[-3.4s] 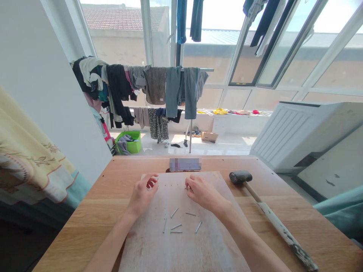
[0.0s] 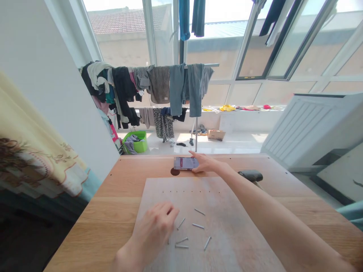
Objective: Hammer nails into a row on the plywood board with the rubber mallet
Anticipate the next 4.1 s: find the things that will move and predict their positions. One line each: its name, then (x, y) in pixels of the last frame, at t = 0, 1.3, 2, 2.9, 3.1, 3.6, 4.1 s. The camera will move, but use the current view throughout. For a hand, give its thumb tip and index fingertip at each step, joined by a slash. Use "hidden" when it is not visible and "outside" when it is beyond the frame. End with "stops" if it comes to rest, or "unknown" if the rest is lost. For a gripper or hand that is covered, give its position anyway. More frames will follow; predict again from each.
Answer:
rubber mallet: (253, 177) (265, 203) (262, 228) (256, 220) (254, 223) (253, 224) (252, 225)
steel nail: hidden (172, 185) (217, 189) stops
left hand: (167, 217)/(176, 220) (180, 185)/(181, 187) (219, 191)/(221, 191) (221, 192)/(223, 191) stops
right hand: (191, 164)/(189, 158) (255, 198)/(256, 198) (260, 237)/(255, 225) (248, 219)/(240, 209) (246, 220)/(239, 212) (245, 221)/(237, 213) (244, 224)/(237, 214)

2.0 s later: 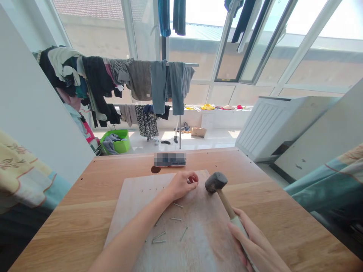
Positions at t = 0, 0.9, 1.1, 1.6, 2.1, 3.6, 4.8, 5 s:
rubber mallet: (230, 212) (224, 206) (222, 208) (221, 209) (221, 210) (224, 210) (216, 205) (216, 205)
steel nail: (179, 206) (179, 206) (179, 206) (179, 206) (179, 206) (184, 183) stops
left hand: (196, 184)/(198, 184) (198, 184)/(200, 184) (199, 184)/(200, 184) (198, 184)/(202, 185) (199, 185)/(200, 184) (188, 184)/(189, 184) stops
right hand: (227, 220)/(225, 210) (217, 205)/(212, 198) (216, 207)/(211, 201) (215, 208)/(210, 202) (214, 211)/(210, 203) (217, 209)/(214, 201) (209, 205)/(205, 198) (209, 205)/(205, 198)

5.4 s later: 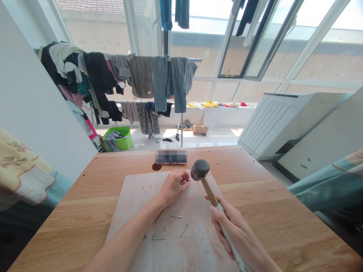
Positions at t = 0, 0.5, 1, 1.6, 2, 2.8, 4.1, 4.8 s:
rubber mallet: (216, 205) (212, 210) (212, 209) (221, 210) (221, 211) (220, 211) (205, 210) (211, 205)
steel nail: (176, 216) (176, 216) (176, 216) (175, 194) (174, 182) (179, 183) stops
steel nail: (184, 230) (184, 230) (184, 230) (184, 230) (184, 230) (184, 230) (184, 230) (177, 192)
left hand: (188, 183)/(189, 181) (185, 184)/(189, 178) (184, 191)/(187, 183) (179, 220)/(185, 224) (179, 182)/(181, 182) (180, 183)/(183, 183) (178, 193)/(179, 189) (177, 197)/(183, 197)
right hand: (209, 204)/(205, 196) (205, 211)/(201, 205) (205, 210)/(201, 202) (215, 209)/(212, 200) (215, 209)/(211, 201) (214, 210)/(210, 200) (198, 212)/(194, 203) (205, 206)/(201, 195)

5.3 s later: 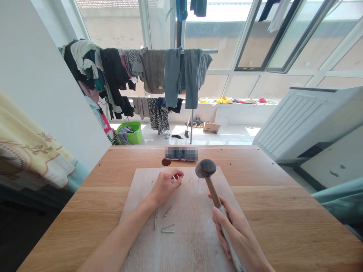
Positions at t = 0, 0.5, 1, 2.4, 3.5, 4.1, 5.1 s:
rubber mallet: (218, 206) (217, 206) (205, 204) (208, 204) (207, 204) (197, 206) (192, 208)
steel nail: (168, 212) (168, 212) (168, 212) hidden (172, 179) stops
left hand: (180, 177)/(184, 178) (181, 180)/(184, 180) (181, 180)/(183, 175) (167, 205)/(168, 210) (173, 180)/(176, 181) (174, 180)/(173, 181) (171, 181)/(173, 183)
right hand: (213, 206)/(208, 196) (211, 206)/(207, 195) (199, 205)/(195, 197) (201, 205)/(198, 195) (201, 205)/(198, 195) (195, 213)/(188, 196) (189, 213)/(182, 204)

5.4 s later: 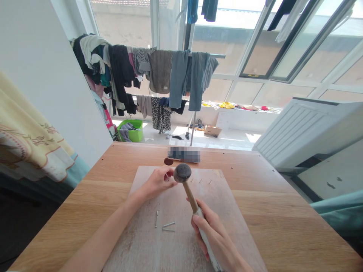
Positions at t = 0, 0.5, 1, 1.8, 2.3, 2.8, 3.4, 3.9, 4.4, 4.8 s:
rubber mallet: (196, 209) (204, 207) (195, 196) (195, 200) (193, 204) (188, 208) (186, 209) (194, 202) stops
steel nail: (169, 224) (165, 195) (162, 173) (165, 178) (167, 178) stops
steel nail: (169, 230) (169, 230) (169, 230) (169, 230) (169, 230) (169, 230) (169, 230) (162, 200) (157, 179) (161, 178)
left hand: (175, 182)/(175, 179) (172, 221)/(173, 225) (167, 172)/(169, 169) (169, 179)/(170, 180) (169, 179)/(170, 176) (166, 181)/(170, 176) (166, 180)/(168, 177) (171, 236)/(170, 230) (157, 179)/(159, 182) (160, 178)/(163, 181)
right hand: (193, 213)/(186, 202) (202, 210)/(195, 197) (191, 194)/(187, 183) (191, 200)/(186, 189) (188, 205)/(183, 193) (183, 212)/(177, 203) (180, 212)/(174, 205) (188, 203)/(184, 191) stops

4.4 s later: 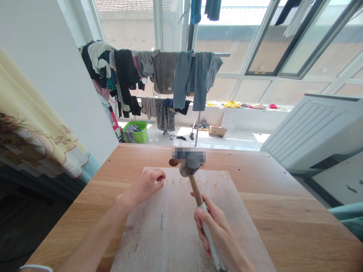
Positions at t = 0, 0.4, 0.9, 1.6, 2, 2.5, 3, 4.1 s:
rubber mallet: (200, 203) (199, 204) (194, 205) (186, 207) (185, 210) (184, 209) (191, 208) (193, 207)
steel nail: (162, 221) (162, 221) (162, 221) (162, 221) (162, 221) (162, 221) (162, 221) (158, 178)
left hand: (162, 179)/(165, 183) (166, 178)/(169, 181) (166, 179)/(169, 180) (165, 179)/(167, 181) (167, 178)/(169, 180) (168, 179)/(169, 180) (162, 194)/(170, 191) (159, 178)/(161, 178)
right hand: (195, 205)/(191, 193) (194, 207)/(190, 193) (189, 208)/(184, 196) (181, 210)/(176, 200) (179, 214)/(174, 205) (179, 214)/(173, 205) (185, 210)/(180, 199) (187, 209)/(183, 197)

